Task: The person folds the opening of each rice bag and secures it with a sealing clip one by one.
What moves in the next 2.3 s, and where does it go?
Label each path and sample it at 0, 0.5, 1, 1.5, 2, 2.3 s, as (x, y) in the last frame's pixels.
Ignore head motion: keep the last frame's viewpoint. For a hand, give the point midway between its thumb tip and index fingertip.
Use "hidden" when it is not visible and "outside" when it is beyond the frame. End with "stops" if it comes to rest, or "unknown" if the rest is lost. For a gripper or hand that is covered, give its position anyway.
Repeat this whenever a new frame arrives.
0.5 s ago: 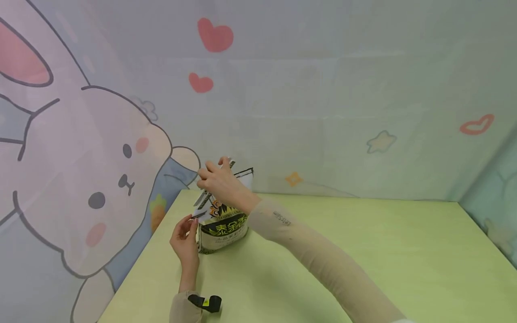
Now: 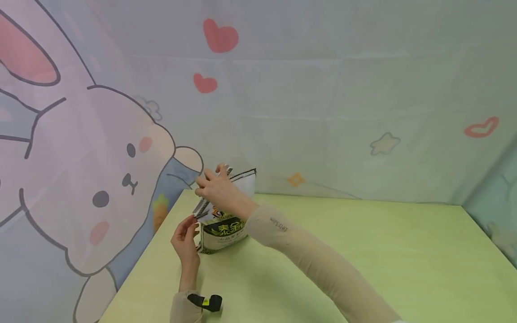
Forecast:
long grey sealing clip: (210, 193) (208, 196) (204, 201) stops
right hand: (205, 191) (203, 195) (199, 203) (197, 207) (195, 207) (200, 198)

